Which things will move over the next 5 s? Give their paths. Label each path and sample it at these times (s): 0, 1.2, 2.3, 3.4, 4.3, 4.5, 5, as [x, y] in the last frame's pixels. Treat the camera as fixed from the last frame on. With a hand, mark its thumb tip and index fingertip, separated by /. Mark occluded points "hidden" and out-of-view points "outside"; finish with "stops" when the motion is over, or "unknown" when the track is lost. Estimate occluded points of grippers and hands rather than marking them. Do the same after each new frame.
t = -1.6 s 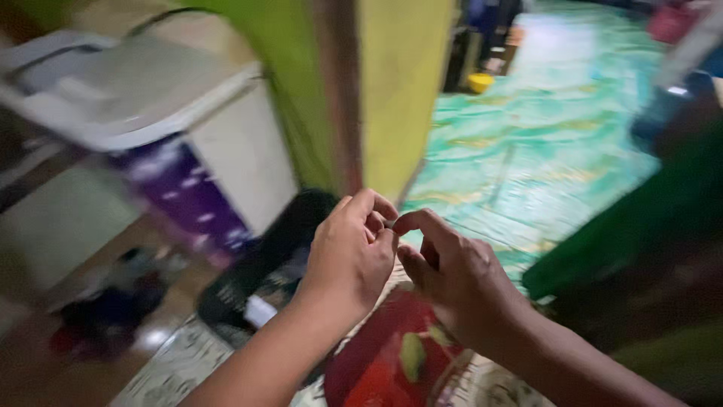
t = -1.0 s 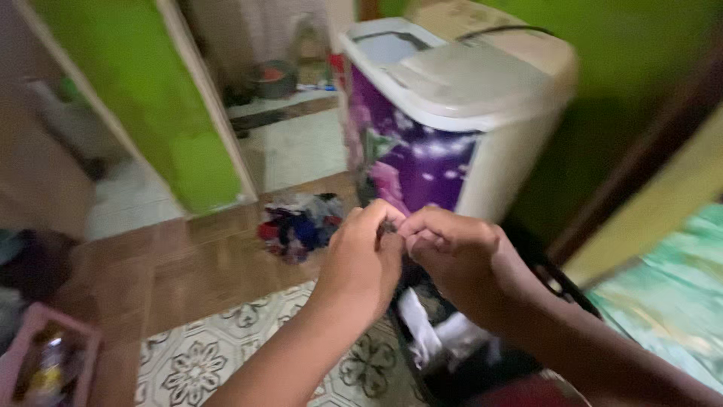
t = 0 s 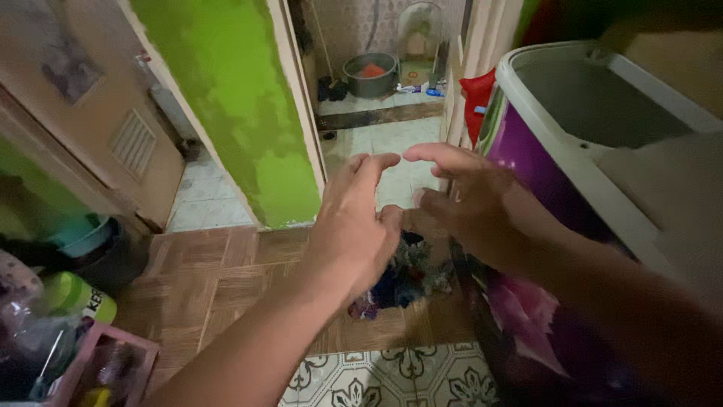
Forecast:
left hand: [391, 212]/[391, 155] [405, 4]/outside outside outside outside outside outside
right hand: [422, 202]/[411, 153] outside outside outside outside outside outside

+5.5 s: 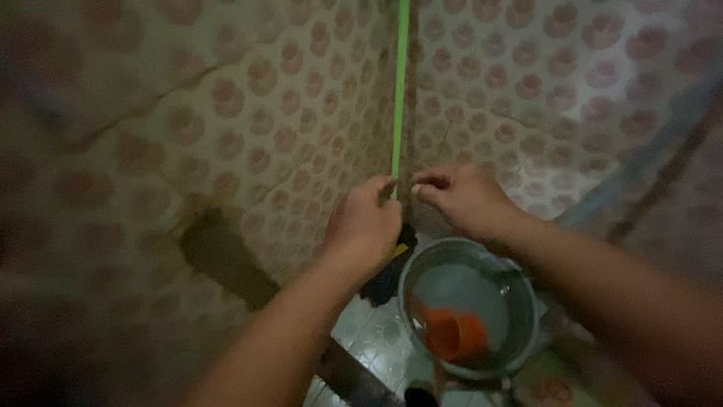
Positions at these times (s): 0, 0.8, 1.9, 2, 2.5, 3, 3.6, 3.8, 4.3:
string mop with green handle: [399, 130] [399, 130] [451, 46] [456, 52] [447, 47] [422, 92] [421, 137] [407, 154] [342, 234]
left hand: [392, 205]/[388, 190] [390, 107]/[372, 87] [371, 108]/[380, 64] [374, 108]/[383, 64] [369, 113]/[388, 63] [409, 129]/[385, 90] [428, 138]/[424, 154] [419, 155]/[416, 175] [353, 207]/[354, 233]
right hand: [413, 191]/[415, 181] [412, 105]/[416, 94] [457, 93]/[466, 93] [463, 91]/[483, 87] [472, 60]/[476, 65] [405, 146]/[402, 143] [447, 185]/[442, 209] [423, 184]/[413, 205] [350, 235]/[361, 252]

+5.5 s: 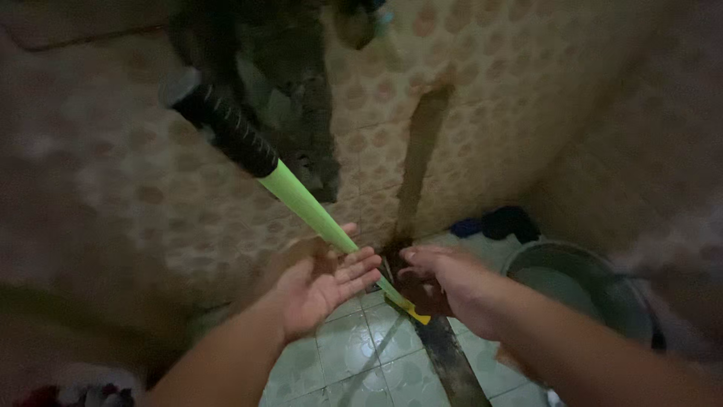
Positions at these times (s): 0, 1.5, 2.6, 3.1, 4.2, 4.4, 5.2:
string mop with green handle: [356, 254] [384, 220] [360, 237] [359, 229] [373, 217] [382, 215] [382, 215]
orange plastic water dipper: [552, 266] [552, 266] [552, 266] [552, 266] [497, 289] stops
left hand: [333, 225]/[358, 228] [396, 197]/[378, 216] [369, 228]/[355, 237] [369, 223]/[345, 224] [387, 214]/[369, 209] [396, 212]/[385, 212] [396, 211]/[385, 208]
right hand: [404, 251]/[396, 270] [494, 271]/[490, 261] [482, 269]/[477, 270] [485, 270]/[484, 271] [511, 276]/[521, 279] [498, 272]/[507, 277] [487, 276]/[494, 282]

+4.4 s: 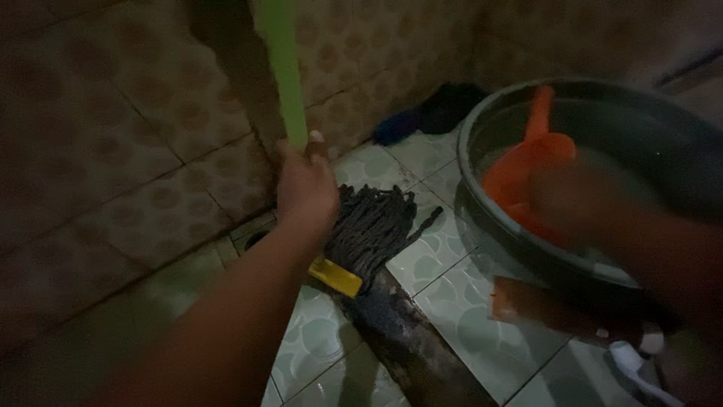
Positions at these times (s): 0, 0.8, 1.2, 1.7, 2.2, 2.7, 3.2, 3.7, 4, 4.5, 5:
string mop with green handle: [297, 147] [296, 145] [293, 155] [274, 155] [277, 150] [249, 163] [212, 171] [203, 176] [209, 168] [193, 191] [167, 184]
orange plastic water dipper: [529, 177] [526, 165] [528, 161] [501, 146] [500, 186] [461, 135] [322, 143] [306, 183] [336, 190] [328, 194] [343, 182]
left hand: [315, 133]/[305, 143] [313, 130]/[302, 136] [311, 156]/[288, 144] [290, 170]/[257, 141] [290, 144]/[267, 120] [271, 154]/[267, 159] [240, 162]/[250, 173] [236, 171]/[241, 185] [237, 172]/[231, 175] [221, 194]/[204, 205] [200, 181]/[187, 192]
right hand: [498, 190]/[511, 196] [483, 201]/[494, 209] [491, 189]/[502, 198] [518, 208]/[527, 219] [508, 196]/[513, 210] [505, 141]/[496, 165] [380, 144]/[386, 167] [355, 183]/[362, 189] [375, 199]/[385, 211] [384, 220]/[393, 215] [379, 204]/[382, 194]

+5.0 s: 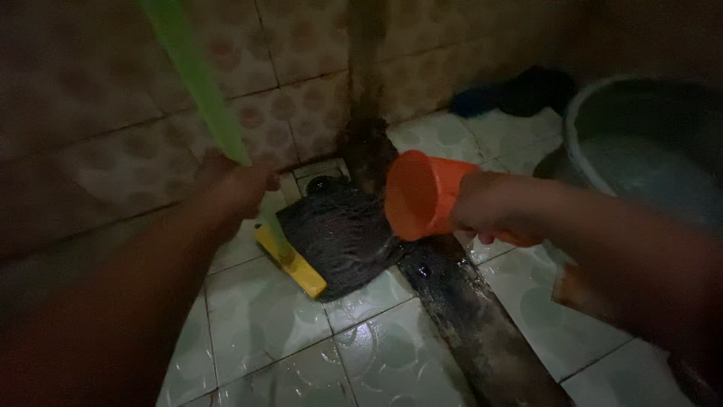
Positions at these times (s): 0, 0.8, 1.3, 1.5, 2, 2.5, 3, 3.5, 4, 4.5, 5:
string mop with green handle: [241, 164] [259, 161] [265, 162] [263, 164] [270, 149] [280, 155] [349, 139] [371, 127] [404, 113] [378, 130] [274, 133]
orange plastic water dipper: [429, 197] [380, 131] [435, 161] [440, 144] [520, 116] [597, 120] [568, 181] [548, 164] stops
left hand: [272, 166]/[258, 175] [289, 173]/[282, 178] [287, 168]/[281, 176] [286, 166]/[281, 178] [292, 152]/[289, 166] [304, 151]/[296, 166] [378, 132]/[365, 116] [384, 118]/[389, 75] [423, 116]/[421, 106] [392, 141]/[381, 127] [277, 83]/[302, 129]
right hand: [450, 222]/[450, 211] [397, 172]/[412, 168] [482, 207]/[476, 187] [476, 210]/[469, 175] [534, 132]/[518, 151] [615, 107]/[603, 109] [547, 144]/[550, 133] [396, 111]/[395, 98] [417, 78]/[420, 90] [458, 42]/[425, 57] [276, 20]/[256, 109]

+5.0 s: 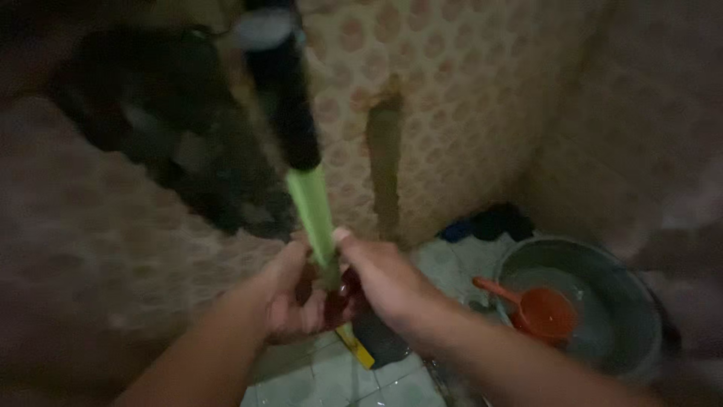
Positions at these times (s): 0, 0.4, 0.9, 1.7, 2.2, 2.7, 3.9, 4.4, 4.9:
string mop with green handle: [331, 283] [293, 302] [294, 325] [277, 318] [224, 329] [218, 318] [244, 301] [236, 305] [243, 307]
left hand: [323, 236]/[344, 269] [297, 257]/[299, 290] [281, 299]/[288, 322] [232, 302]/[234, 314] [223, 317]/[219, 332] [224, 308]/[213, 322] [229, 316]/[205, 328] [224, 327]/[218, 333] [176, 350]/[185, 335]
right hand: [340, 226]/[323, 273] [309, 288]/[301, 295] [316, 312]/[322, 322] [304, 313]/[305, 322] [239, 315]/[252, 317] [221, 304]/[231, 323] [231, 332]/[255, 314] [222, 310]/[226, 302] [207, 301]/[218, 312]

